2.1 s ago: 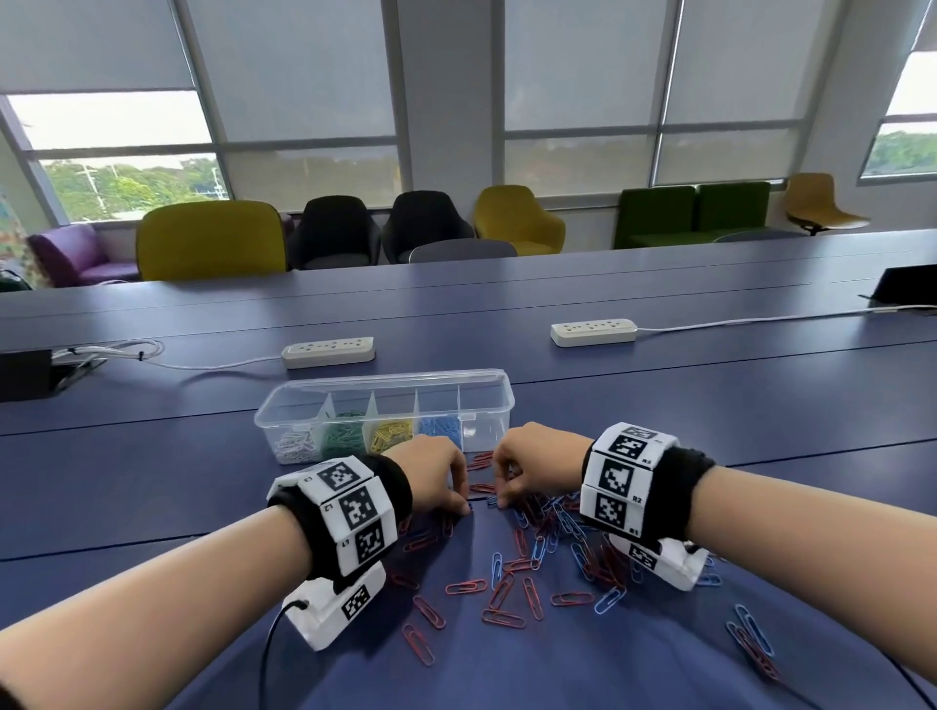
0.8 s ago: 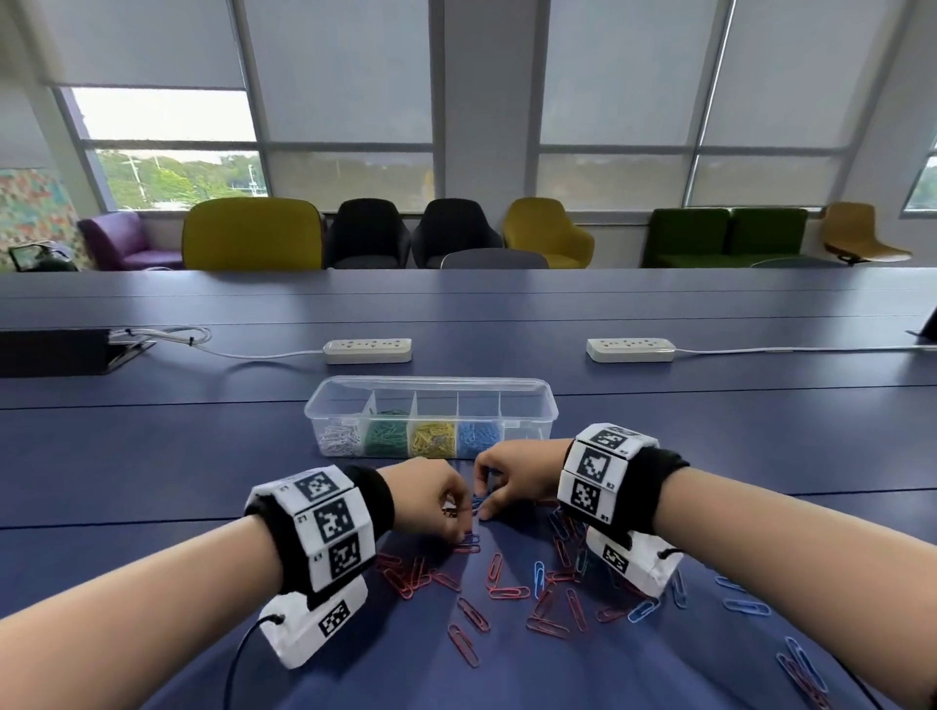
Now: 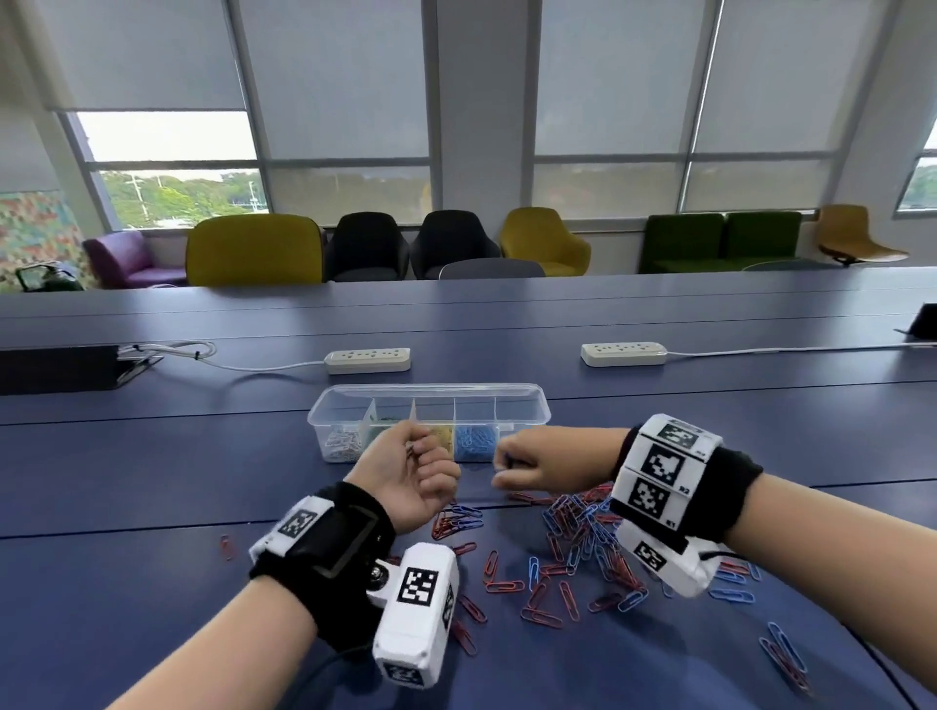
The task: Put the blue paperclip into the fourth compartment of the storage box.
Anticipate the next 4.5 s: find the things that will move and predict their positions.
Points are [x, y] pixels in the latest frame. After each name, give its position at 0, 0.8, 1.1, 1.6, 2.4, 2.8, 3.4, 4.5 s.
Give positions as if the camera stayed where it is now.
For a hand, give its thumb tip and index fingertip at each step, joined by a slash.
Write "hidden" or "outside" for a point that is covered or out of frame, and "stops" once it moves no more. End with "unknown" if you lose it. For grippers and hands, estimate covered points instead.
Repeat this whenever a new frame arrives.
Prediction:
left hand: [440, 439]/[419, 447] [442, 449]/[453, 433] [453, 369]/[442, 388] [494, 394]/[498, 405] [473, 523]/[483, 502] [468, 505]/[483, 496] [485, 461]/[497, 453] [539, 501]/[539, 487]
right hand: [486, 476]/[508, 477] [481, 426]/[489, 359] [486, 455]/[496, 374] [491, 460]/[497, 375] [543, 535]/[559, 515] [525, 526]/[532, 507] [552, 491]/[536, 485] [587, 448]/[610, 458]

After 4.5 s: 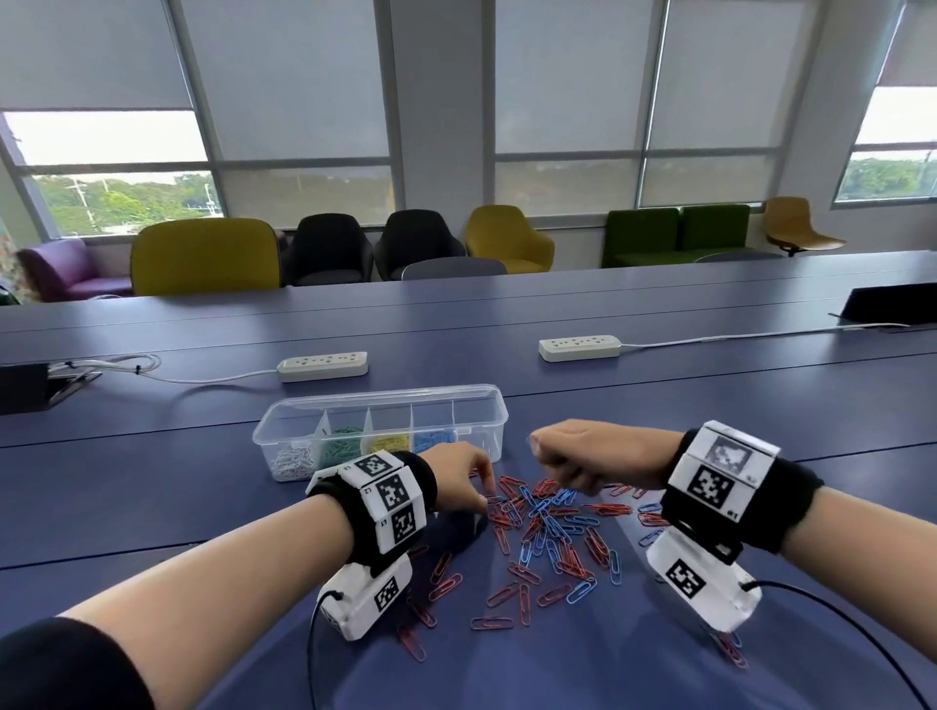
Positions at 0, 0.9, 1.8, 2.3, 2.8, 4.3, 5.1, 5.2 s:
left hand: [493, 500]/[493, 486] [482, 473]/[491, 479] [489, 508]/[485, 499] [485, 481]/[489, 495] [504, 509]/[521, 521] [504, 535]/[480, 544] [446, 458]/[460, 453] [443, 456]/[453, 448]
right hand: [534, 445]/[554, 453] [544, 448]/[575, 458] [531, 523]/[558, 515] [547, 488]/[564, 498] [577, 487]/[554, 497] [543, 545]/[551, 534] [451, 466]/[459, 458] [432, 471]/[436, 461]

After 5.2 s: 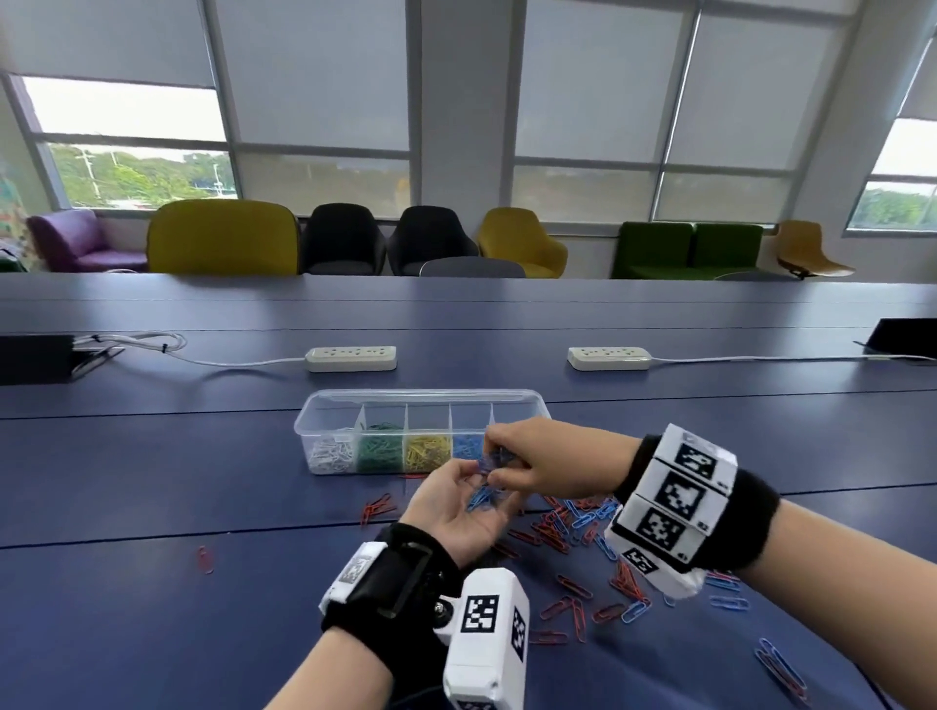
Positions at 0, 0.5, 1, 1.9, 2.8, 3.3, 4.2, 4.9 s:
bunch of blue paperclips: [482, 498] [460, 498] hidden hidden hidden hidden hidden hidden
left hand: [493, 460]/[510, 454] [468, 466]/[497, 450] [461, 370]/[449, 394] [491, 373]/[499, 377] [558, 527]/[553, 521] [554, 484]/[565, 489] [560, 441]/[582, 432] [583, 513]/[567, 497]
right hand: [485, 475]/[486, 466] [505, 455]/[507, 366] [495, 468]/[502, 384] [518, 418]/[532, 363] [663, 595]/[673, 579] [661, 529]/[685, 518] [607, 504]/[609, 500] [640, 481]/[644, 485]

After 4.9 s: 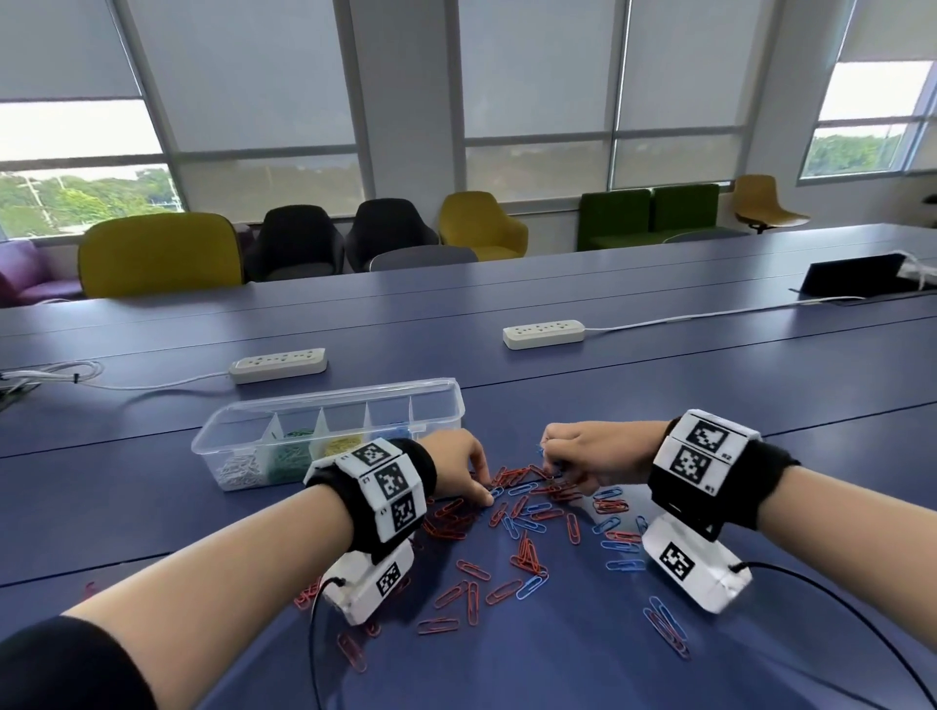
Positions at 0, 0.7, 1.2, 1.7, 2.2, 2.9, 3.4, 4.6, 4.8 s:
bunch of blue paperclips: hidden hidden hidden hidden hidden [362, 441] [352, 505] hidden hidden
left hand: [495, 495]/[483, 480] [444, 408]/[430, 418] [461, 446]/[459, 456] [476, 493]/[465, 483] [468, 496]/[459, 491] [374, 434]/[364, 444] [364, 464]/[375, 453] [372, 383]/[387, 387] [343, 390]/[353, 395]
right hand: [546, 456]/[546, 460] [525, 449]/[522, 469] [520, 488]/[537, 490] [531, 477]/[552, 476] [525, 478]/[545, 477] [477, 469]/[496, 476] [334, 473]/[350, 463] [410, 462]/[420, 374] [409, 462]/[420, 373]

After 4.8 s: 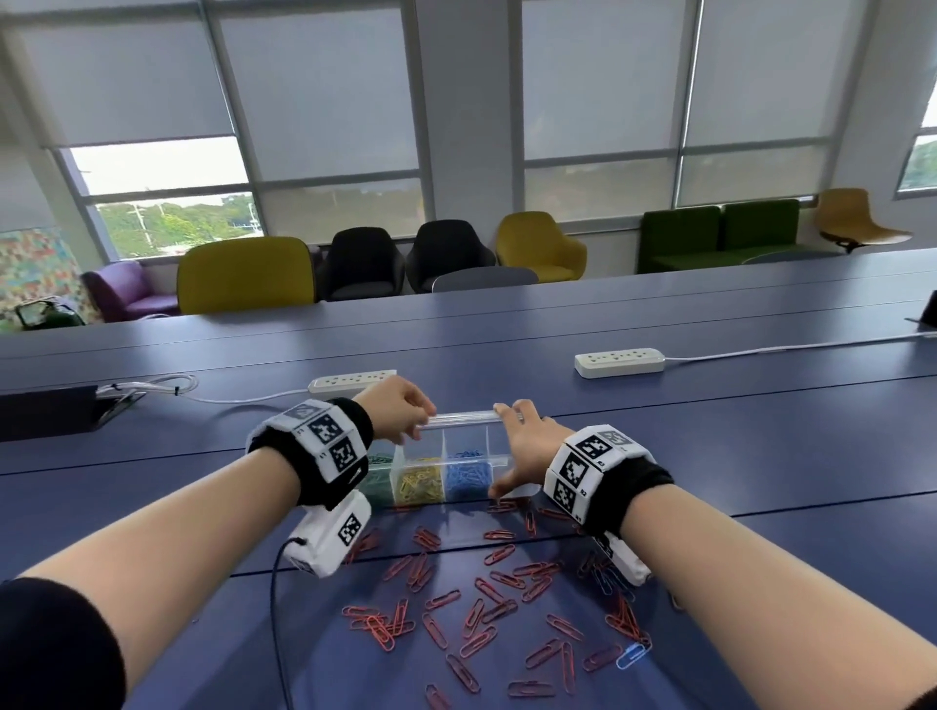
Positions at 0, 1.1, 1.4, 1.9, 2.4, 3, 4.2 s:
left hand: [423, 418]/[432, 423] [426, 461]/[419, 461] [429, 462]/[425, 460] [434, 453]/[433, 457] [434, 452]/[432, 451] [442, 454]/[437, 454] [423, 452]/[427, 453]

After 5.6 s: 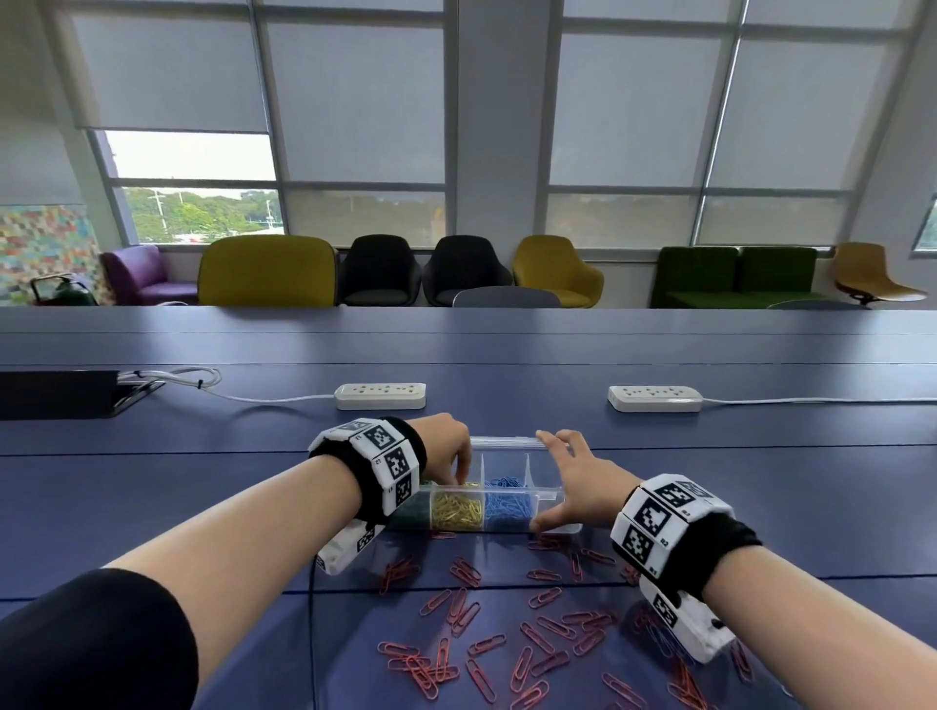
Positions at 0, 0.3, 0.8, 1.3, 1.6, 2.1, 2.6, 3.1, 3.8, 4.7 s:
left hand: [461, 480]/[464, 479] [459, 474]/[456, 470] [469, 457]/[466, 448] [466, 458]/[461, 439] [478, 441]/[469, 447] [647, 622]/[663, 616] [654, 642]/[638, 619] [635, 579]/[645, 566] [701, 709]/[689, 675] [707, 701]/[735, 696]
right hand: [527, 527]/[537, 428] [525, 527]/[537, 427] [505, 500]/[517, 423] [508, 429]/[520, 437] [519, 442]/[523, 451] [711, 648]/[713, 646] [682, 623]/[696, 612] [703, 597]/[721, 593] outside/[804, 679] [800, 690]/[810, 689]

